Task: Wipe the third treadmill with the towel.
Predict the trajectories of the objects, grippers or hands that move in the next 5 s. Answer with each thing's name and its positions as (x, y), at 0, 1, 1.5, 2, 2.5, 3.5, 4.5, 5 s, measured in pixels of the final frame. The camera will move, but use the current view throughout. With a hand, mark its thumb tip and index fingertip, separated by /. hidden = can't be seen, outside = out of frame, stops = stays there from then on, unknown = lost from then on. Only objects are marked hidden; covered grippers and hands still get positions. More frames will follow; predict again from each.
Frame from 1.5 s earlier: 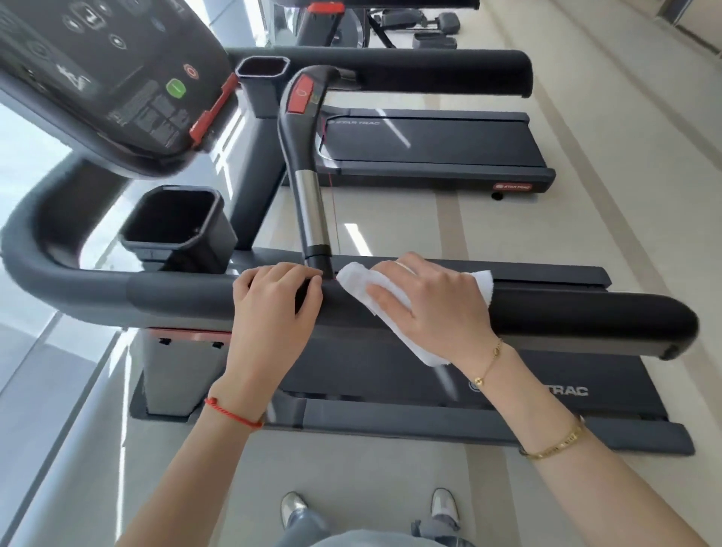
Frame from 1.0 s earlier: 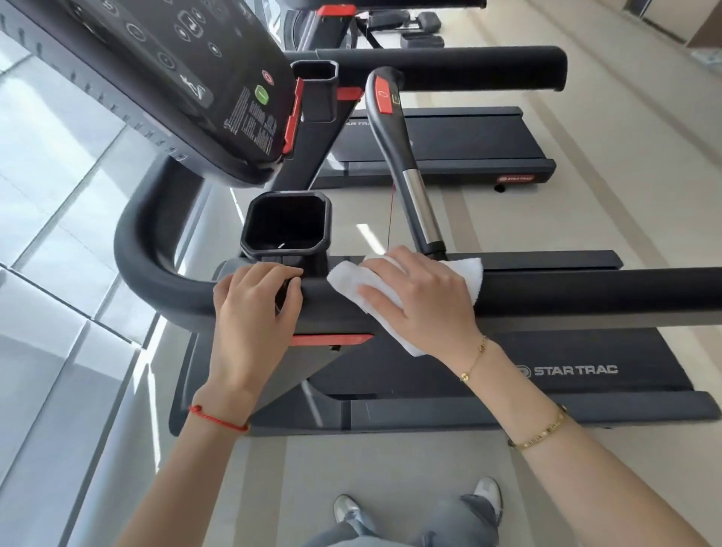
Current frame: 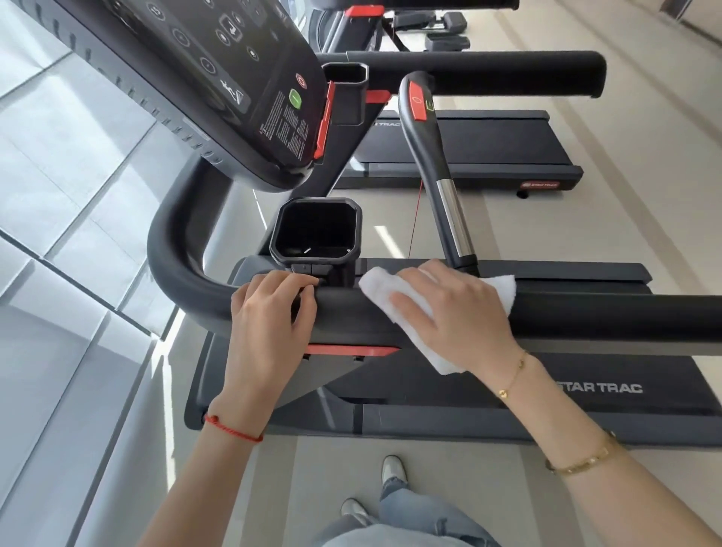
white towel: (431, 312) (359, 227) (349, 232) (355, 240) (336, 223) (335, 256) (360, 225) (344, 226)
left hand: (302, 291)/(313, 285) (278, 217)/(278, 207) (278, 219)/(279, 206) (278, 220)/(279, 209) (282, 222)/(280, 206) (269, 232)/(277, 212) (284, 223)/(279, 200) (284, 224)/(279, 200)
right hand: (396, 292)/(400, 279) (338, 210)/(331, 191) (331, 211)/(329, 187) (340, 219)/(345, 191) (317, 204)/(304, 185) (302, 263)/(313, 259) (340, 208)/(333, 192) (319, 211)/(309, 190)

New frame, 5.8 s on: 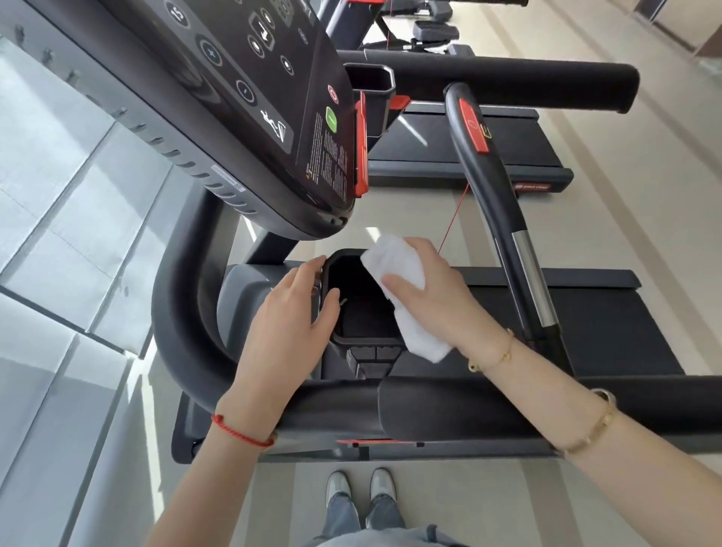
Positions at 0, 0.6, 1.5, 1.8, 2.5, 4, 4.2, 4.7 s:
white towel: (406, 297) (413, 303) (387, 281) (404, 293) (401, 285) (421, 316) (435, 322) (411, 348)
left hand: (335, 291)/(323, 256) (332, 291)/(320, 258) (333, 291)/(322, 260) (330, 289)/(320, 258) (331, 290)/(320, 257) (328, 290)/(318, 259) (317, 293)/(317, 262) (313, 303)/(319, 276)
right hand: (386, 272)/(398, 237) (390, 280)/(403, 240) (364, 262)/(349, 239) (381, 269)/(373, 234) (384, 256)/(385, 230) (417, 280)/(414, 242) (437, 298)/(416, 263) (367, 356)/(358, 330)

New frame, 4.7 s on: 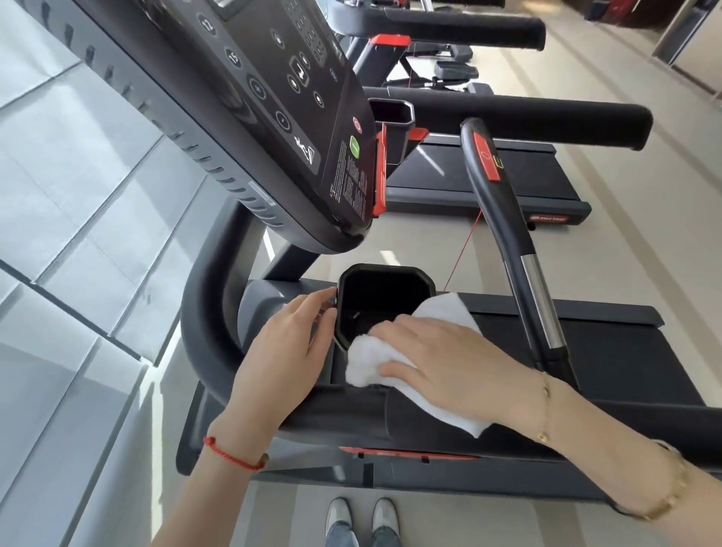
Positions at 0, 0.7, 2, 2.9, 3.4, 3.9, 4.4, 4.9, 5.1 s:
white towel: (420, 359) (424, 304) (420, 299) (423, 306) (404, 298) (429, 321) (399, 342) (417, 349) (392, 343)
left hand: (329, 311)/(336, 287) (341, 301)/(334, 276) (346, 296)/(340, 270) (345, 298)/(340, 272) (349, 291)/(346, 266) (354, 285)/(361, 257) (347, 281)/(360, 256) stops
right hand: (377, 363)/(370, 340) (407, 291)/(400, 254) (395, 271)/(392, 254) (405, 276)/(407, 258) (378, 268)/(364, 256) (417, 285)/(426, 272) (393, 338)/(385, 298) (389, 356)/(378, 343) (356, 337)/(366, 343)

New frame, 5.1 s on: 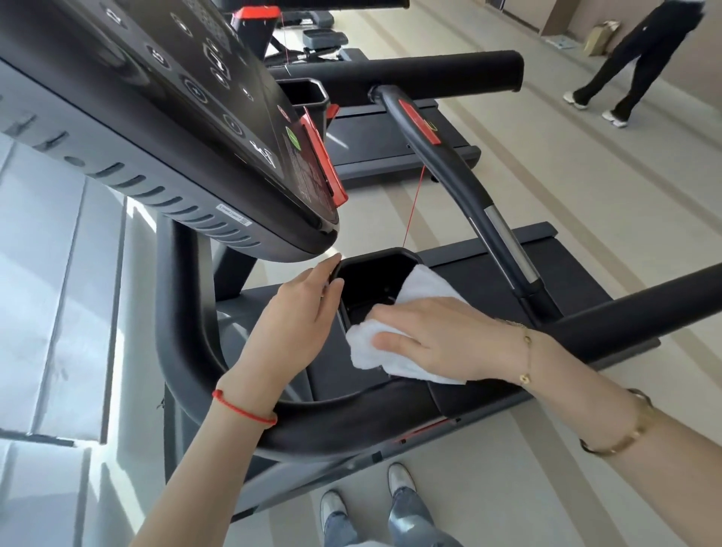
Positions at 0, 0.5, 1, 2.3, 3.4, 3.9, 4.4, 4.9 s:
white towel: (408, 327) (420, 255) (415, 278) (423, 306) (416, 285) (425, 306) (430, 312) (409, 283)
left hand: (339, 279)/(340, 250) (352, 288)/(327, 255) (345, 291)/(334, 269) (340, 292)/(331, 277) (343, 295)/(337, 275) (346, 291)/(333, 259) (346, 290)/(339, 256) (348, 289)/(334, 263)
right hand: (375, 334)/(379, 336) (408, 244)/(389, 215) (384, 257)/(363, 247) (408, 287)/(404, 245) (388, 263)/(367, 249) (404, 281)/(399, 242) (413, 292)/(411, 253) (383, 262)/(366, 244)

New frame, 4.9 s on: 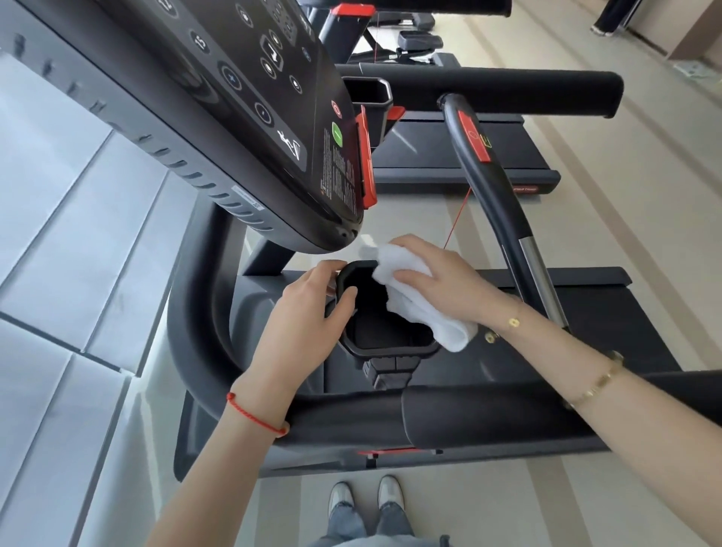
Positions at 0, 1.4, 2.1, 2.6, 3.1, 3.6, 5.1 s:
white towel: (419, 297) (420, 330) (441, 274) (427, 295) (423, 293) (427, 301) (428, 305)
right hand: (396, 269)/(384, 248) (386, 368)/(398, 347) (412, 275)/(413, 230) (390, 278)/(371, 252) (384, 271)/(374, 254) (396, 272)/(395, 244) (401, 270)/(397, 247)

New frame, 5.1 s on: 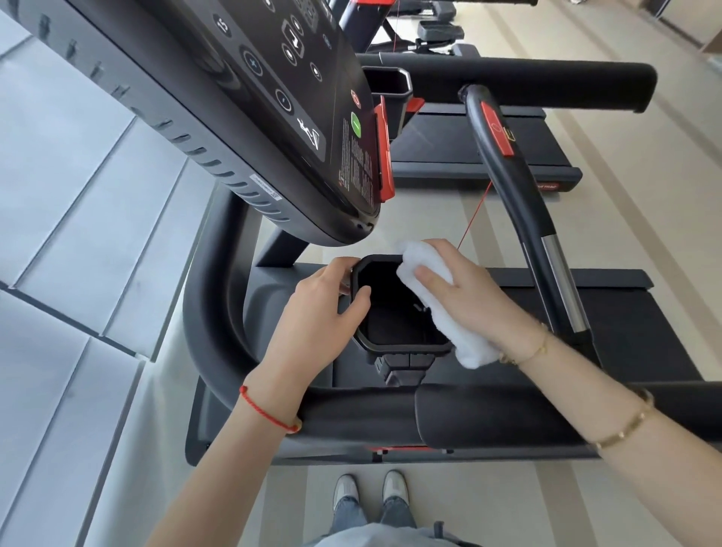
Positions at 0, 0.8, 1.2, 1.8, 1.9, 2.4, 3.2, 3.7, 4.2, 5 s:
white towel: (443, 302) (444, 305) (437, 294) (459, 335) (447, 335) (466, 357) (530, 416) (707, 414) outside outside
left hand: (366, 285)/(362, 258) (366, 286)/(362, 260) (366, 287)/(360, 263) (349, 284)/(352, 259) (341, 300)/(348, 277) (346, 343)/(352, 312) (409, 392)/(419, 367) (553, 395)/(552, 379) (597, 388)/(588, 388) (608, 391)/(591, 384)
right hand: (417, 265)/(413, 242) (411, 274)/(396, 244) (404, 276)/(385, 243) (436, 347)/(404, 313) (399, 359)/(385, 331) (437, 378)/(414, 342) (470, 410)/(472, 372) (657, 397)/(641, 375) (710, 391)/(687, 370) outside/(714, 379)

